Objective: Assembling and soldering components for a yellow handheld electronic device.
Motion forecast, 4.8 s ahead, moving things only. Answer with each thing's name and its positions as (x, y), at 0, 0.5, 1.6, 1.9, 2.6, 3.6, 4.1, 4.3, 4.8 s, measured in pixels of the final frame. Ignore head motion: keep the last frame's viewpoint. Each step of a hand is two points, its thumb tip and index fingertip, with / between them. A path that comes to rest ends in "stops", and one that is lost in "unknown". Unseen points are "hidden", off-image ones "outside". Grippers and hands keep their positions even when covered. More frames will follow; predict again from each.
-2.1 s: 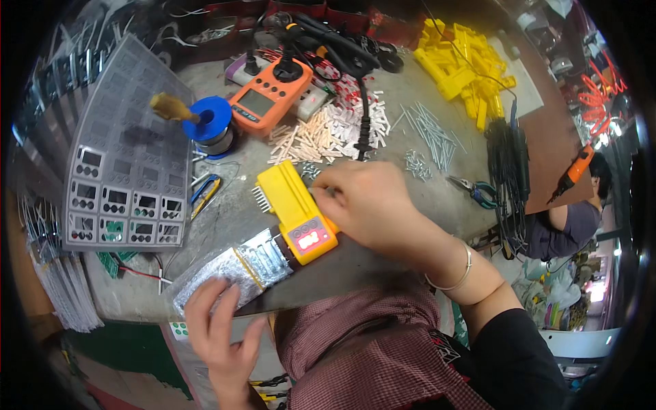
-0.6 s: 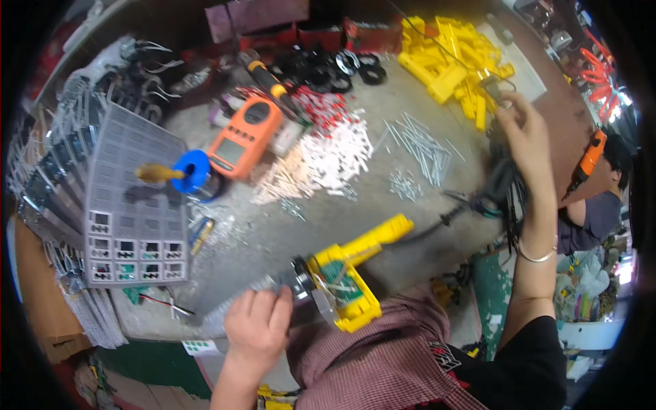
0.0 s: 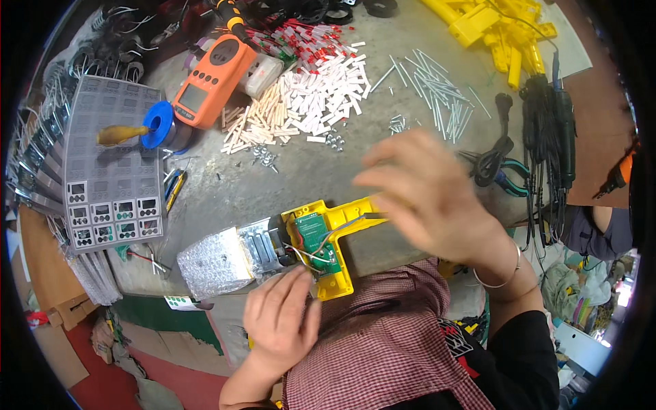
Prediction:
yellow heating tool with bubble-wrapped metal plate: (282, 244) (277, 243) (279, 242) (281, 237) (295, 233) (292, 227) (284, 232) (287, 226) (286, 235)
yellow plastic housing cover: (463, 19) (463, 19) (463, 19) (463, 19) (463, 19) (457, 8) (496, 122) (501, 116) (499, 189)
bundled black power cord with plug: (493, 159) (493, 159) (493, 159) (493, 159) (500, 158) (480, 168) stops
left hand: (309, 300)/(307, 278) (328, 285)/(327, 266) (331, 282)/(327, 261) (327, 277)/(326, 260) (351, 265)/(360, 215) (343, 257)/(369, 215) (338, 261)/(365, 218) (336, 256)/(371, 211) (349, 256)/(370, 214)
right hand: (381, 198)/(373, 182) (322, 245)/(304, 231) (319, 239)/(300, 224) (319, 245)/(296, 229) (438, 208)/(433, 189) (478, 32)/(463, 7) (507, 111)/(511, 103) (519, 113)/(509, 94) (434, 194)/(433, 145)

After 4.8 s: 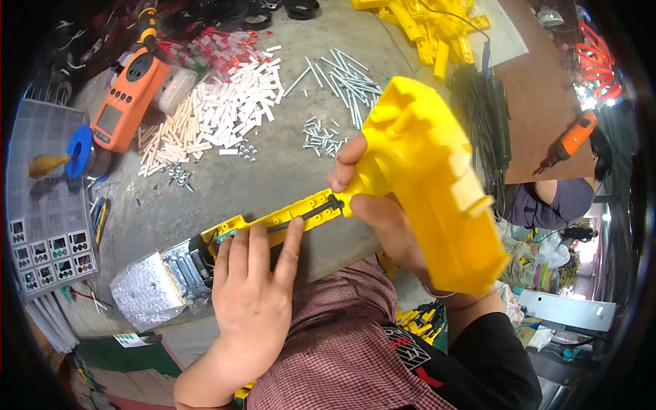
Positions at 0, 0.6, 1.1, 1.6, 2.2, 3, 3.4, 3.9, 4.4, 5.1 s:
yellow heating tool with bubble-wrapped metal plate: (208, 256) (209, 261) (213, 259) (211, 254) (202, 269) (214, 276) stops
yellow plastic housing cover: (425, 179) (263, 255) (260, 257) (246, 233) (255, 263) stops
short silver screw: hidden hidden hidden hidden hidden hidden hidden (347, 146) (320, 217) (319, 217)
left hand: (278, 270)/(291, 223) (247, 324)/(231, 294) (252, 318)/(232, 289) (245, 318)/(222, 290) (197, 290)/(159, 246) (236, 197)/(237, 178) (285, 120)/(284, 112) (218, 248)/(223, 237) (292, 153)/(296, 138) (240, 284)/(236, 270)
right hand: (353, 194)/(347, 142) (297, 236)/(268, 201) (286, 250)/(254, 219) (273, 317)/(254, 307) (242, 239)/(225, 190) (342, 158)/(339, 134) (335, 148)/(333, 130) (352, 151)/(346, 140) (331, 221)/(323, 206) (336, 245)/(337, 226)

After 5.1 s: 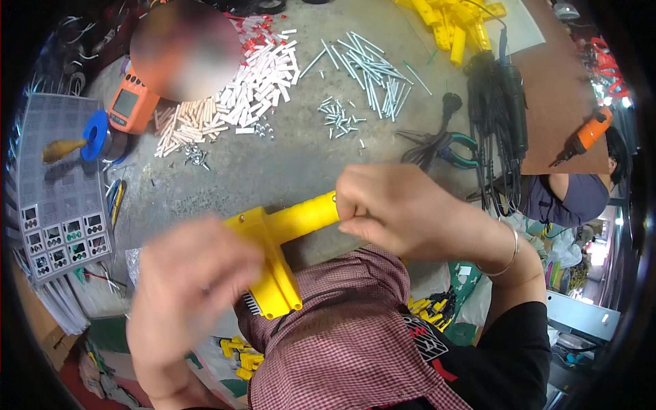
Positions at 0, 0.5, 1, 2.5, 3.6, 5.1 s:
yellow heating tool with bubble-wrapped metal plate: (234, 241) (234, 241) (234, 241) (234, 241) (251, 237) (220, 253)
yellow plastic housing cover: (271, 246) (271, 246) (271, 246) (271, 246) (264, 248) (252, 234)
dark green electric screwdriver: (515, 108) (515, 108) (515, 108) (515, 108) (515, 108) (443, 185)
long silver screw: hidden hidden (277, 194) (299, 244) hidden hidden
left hand: (248, 269)/(245, 255) (273, 335)/(267, 328) (249, 325)/(239, 314) (260, 161)/(280, 110) (245, 205)/(256, 189) (319, 227)/(311, 206)
right hand: (348, 229)/(349, 210) (344, 172)/(343, 153) (294, 186)/(289, 173) (338, 259)/(330, 248) (487, 134)/(494, 118) (541, 272)/(477, 141)

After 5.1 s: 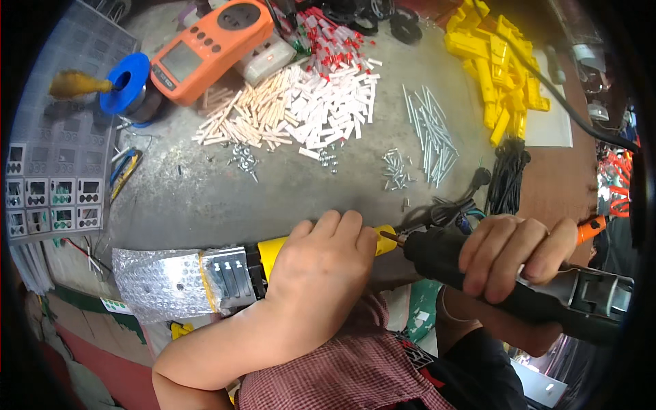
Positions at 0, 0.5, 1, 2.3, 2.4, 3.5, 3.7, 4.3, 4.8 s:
yellow heating tool with bubble-wrapped metal plate: (256, 271) (256, 273) (255, 272) (257, 235) (253, 231) (258, 236) (258, 239) (284, 305) (288, 291)
yellow plastic housing cover: (282, 253) (275, 254) (272, 250) (314, 211) (312, 208) (316, 211) (313, 212) (323, 290) (320, 284)
dark green electric screwdriver: (507, 279) (500, 285) (493, 298) (459, 335) (456, 349) (418, 376) (426, 372) (478, 230) (441, 226)
left hand: (353, 264)/(357, 246) (353, 261)/(357, 250) (348, 260)/(355, 245) (316, 292)/(333, 257) (314, 289)/(333, 251) (326, 285)/(334, 256) (326, 281)/(331, 257) (297, 325)/(274, 255) (294, 316)/(278, 258)
right hand: (549, 333)/(540, 266) (515, 366)/(514, 261) (498, 369)/(504, 308) unknown

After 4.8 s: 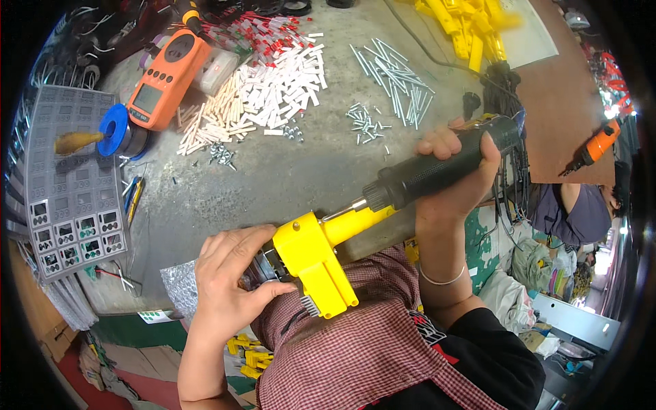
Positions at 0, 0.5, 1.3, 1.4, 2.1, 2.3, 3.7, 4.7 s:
yellow heating tool with bubble-wrapped metal plate: (275, 258) (276, 261) (268, 266) (267, 264) (264, 258) (264, 263) (258, 268) (266, 257)
yellow plastic housing cover: (316, 251) (316, 252) (314, 257) (312, 258) (311, 248) (310, 251) (303, 264) (298, 253)
dark green electric screwdriver: (436, 169) (437, 167) (419, 170) (414, 166) (440, 200) (433, 202) (438, 157) (512, 100)
left hand: (299, 288)/(271, 234) (296, 287)/(260, 238) (298, 295)/(260, 245) (296, 295)/(257, 243) (294, 288)/(251, 238) (295, 288)/(251, 243) (287, 292)/(248, 248) (274, 287)/(240, 240)
right hand: (491, 138)/(460, 123) (490, 139)/(456, 125) (487, 126)/(456, 122) (476, 121)/(453, 120) (497, 173)/(467, 160) (494, 174)/(467, 165) (487, 136)/(449, 125) (484, 89)/(447, 97)

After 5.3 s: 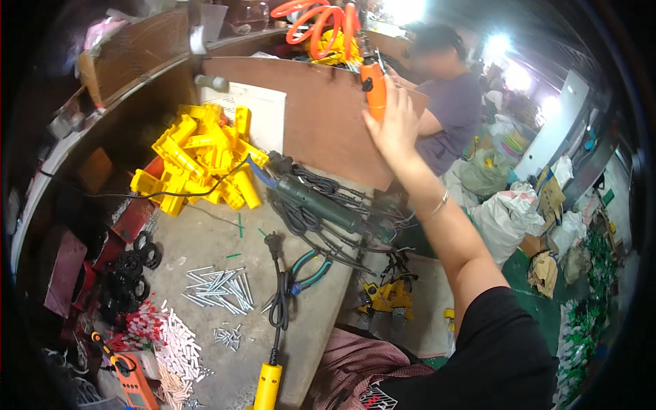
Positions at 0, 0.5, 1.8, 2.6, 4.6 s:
yellow heating tool with bubble-wrapped metal plate: (261, 402) outside outside outside outside
yellow plastic housing cover: (268, 395) (277, 408) outside outside outside
bundled black power cord with plug: (280, 305) (280, 305) (280, 305) (280, 305) (281, 350)
orange pneumatic screwdriver: (375, 90) (285, 241) (272, 338) (268, 345) hidden
right hand: (369, 111)/(389, 75) (272, 188)/(260, 187) (264, 305)/(264, 300) (258, 310)/(259, 312) unknown

